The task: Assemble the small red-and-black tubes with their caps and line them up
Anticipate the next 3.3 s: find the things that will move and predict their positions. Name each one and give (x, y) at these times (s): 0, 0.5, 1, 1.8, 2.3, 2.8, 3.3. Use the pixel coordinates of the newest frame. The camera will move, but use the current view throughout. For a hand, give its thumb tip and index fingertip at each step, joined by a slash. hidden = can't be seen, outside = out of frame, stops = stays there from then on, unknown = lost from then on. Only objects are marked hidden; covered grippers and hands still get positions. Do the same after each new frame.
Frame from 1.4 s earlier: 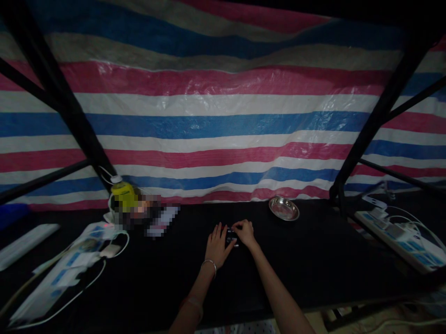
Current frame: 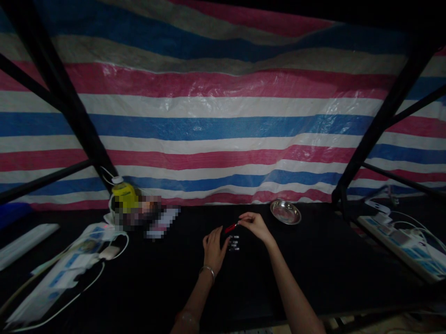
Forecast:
red pen-like tube: (231, 228) (228, 230) (228, 233) (223, 225) (218, 225) (220, 227) (226, 226)
left hand: (227, 238)/(224, 228) (218, 235)/(213, 229) (220, 237)/(216, 229) (215, 235)/(214, 232) (215, 237)/(218, 236) (213, 237)/(216, 235) (215, 237)/(209, 230)
right hand: (238, 222)/(239, 219) (235, 227)/(235, 227) (237, 232)/(235, 228) (228, 217)/(228, 209) (223, 218)/(222, 209) (224, 217)/(224, 208) (234, 221)/(234, 218)

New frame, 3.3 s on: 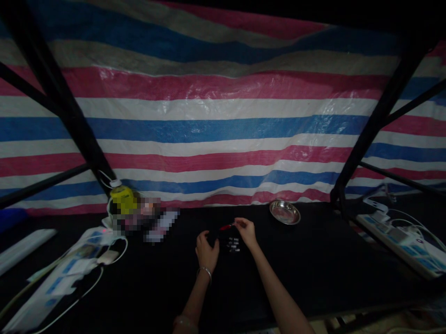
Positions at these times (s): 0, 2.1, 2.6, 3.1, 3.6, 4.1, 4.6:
black pen-like tube: (231, 250) hidden hidden (239, 240) (231, 242) (232, 247) (236, 248)
left hand: (214, 239)/(209, 232) (239, 239)/(235, 225) (237, 236)/(234, 225) (216, 227)/(215, 222) (213, 228)/(215, 226) stops

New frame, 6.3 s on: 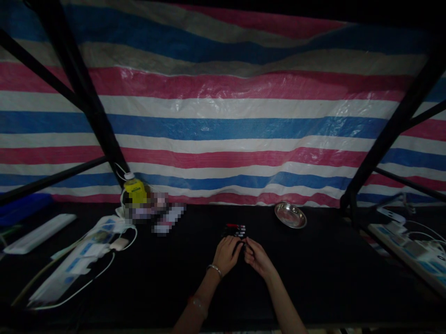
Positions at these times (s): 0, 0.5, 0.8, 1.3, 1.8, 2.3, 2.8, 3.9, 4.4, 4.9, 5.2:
left hand: (241, 245)/(244, 241) (235, 240)/(240, 236) (229, 236)/(234, 233) (233, 238)/(236, 237) (236, 243)/(239, 242) (234, 245)/(239, 242) (229, 247)/(236, 243) (229, 244)/(233, 238) (224, 238)/(220, 226) (227, 238)/(222, 227) (228, 240)/(224, 229)
right hand: (248, 238)/(243, 241) (249, 238)/(246, 236) (251, 237)/(248, 236) (258, 227)/(255, 227) (254, 225)/(252, 223) (257, 226)/(254, 224) (258, 227)/(255, 225) (262, 231)/(259, 229) (249, 235)/(247, 233) (244, 240)/(242, 233) (247, 235)/(245, 233)

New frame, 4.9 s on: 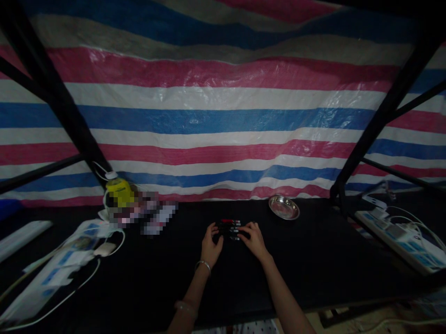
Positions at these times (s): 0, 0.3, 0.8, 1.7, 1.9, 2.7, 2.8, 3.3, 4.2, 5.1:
black pen-like tube: (231, 231) (231, 229) (254, 219) (234, 234) (234, 235) (231, 233) stops
left hand: (221, 235)/(216, 224) (223, 236)/(219, 226) (225, 239)/(225, 236) (225, 239)/(218, 223) (227, 241)/(223, 226) (222, 232)/(220, 230) (222, 231)/(220, 229) (222, 232)/(221, 230) (221, 234)/(223, 232) (221, 233)/(224, 233)
right hand: (239, 235)/(237, 229) (242, 230)/(240, 228) (254, 222)/(254, 220) (242, 237)/(240, 236) (242, 237)/(240, 236) (242, 237)/(239, 234) (245, 235)/(241, 230) (261, 223)/(259, 221) (254, 227)/(251, 225) (258, 228)/(255, 220)

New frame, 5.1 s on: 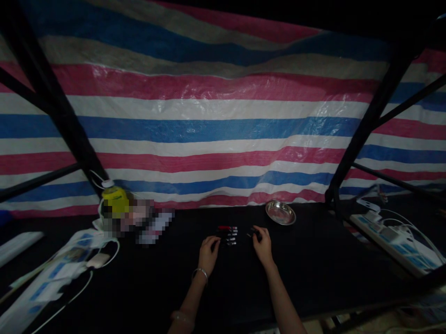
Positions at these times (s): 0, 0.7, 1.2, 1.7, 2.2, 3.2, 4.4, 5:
black pen-like tube: (227, 234) (227, 234) (227, 234) (228, 237) (229, 237) (249, 228) (231, 241) (217, 233)
left hand: (218, 241)/(221, 240) (219, 241)/(221, 240) (219, 241)/(221, 241) (219, 242)/(222, 241) (220, 242)/(221, 242) (217, 236)/(215, 235) (227, 244)/(227, 243) (213, 236)/(214, 233)
right hand: (255, 235)/(253, 226) (253, 233)/(249, 229) (239, 239)/(235, 238) (238, 241)/(236, 239) (239, 239)/(236, 235) (251, 230)/(249, 229) (238, 238)/(235, 237) (252, 231)/(251, 227)

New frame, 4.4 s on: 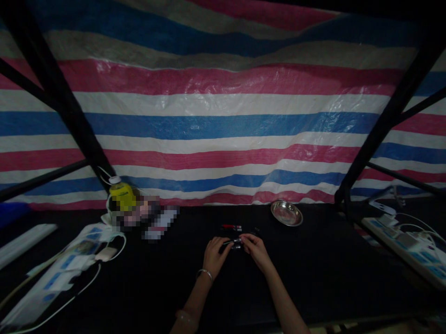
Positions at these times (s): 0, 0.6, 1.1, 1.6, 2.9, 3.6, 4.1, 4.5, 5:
black pen-like tube: (235, 240) (221, 232) (224, 236) (226, 237) (230, 241) stops
left hand: (231, 243)/(231, 241) (217, 235)/(218, 231) (219, 237)/(221, 234) (226, 240)/(224, 235) (219, 234)/(217, 229) (221, 234)/(218, 230) (221, 234)/(217, 229) (221, 237)/(221, 233) (220, 237)/(222, 236)
right hand: (242, 238)/(239, 237) (256, 231)/(255, 226) (253, 234)/(251, 232) (254, 236)/(250, 231) (245, 229)/(244, 227) (249, 228)/(248, 227) (241, 232)/(240, 228) (237, 238)/(234, 234) (256, 232)/(254, 227)

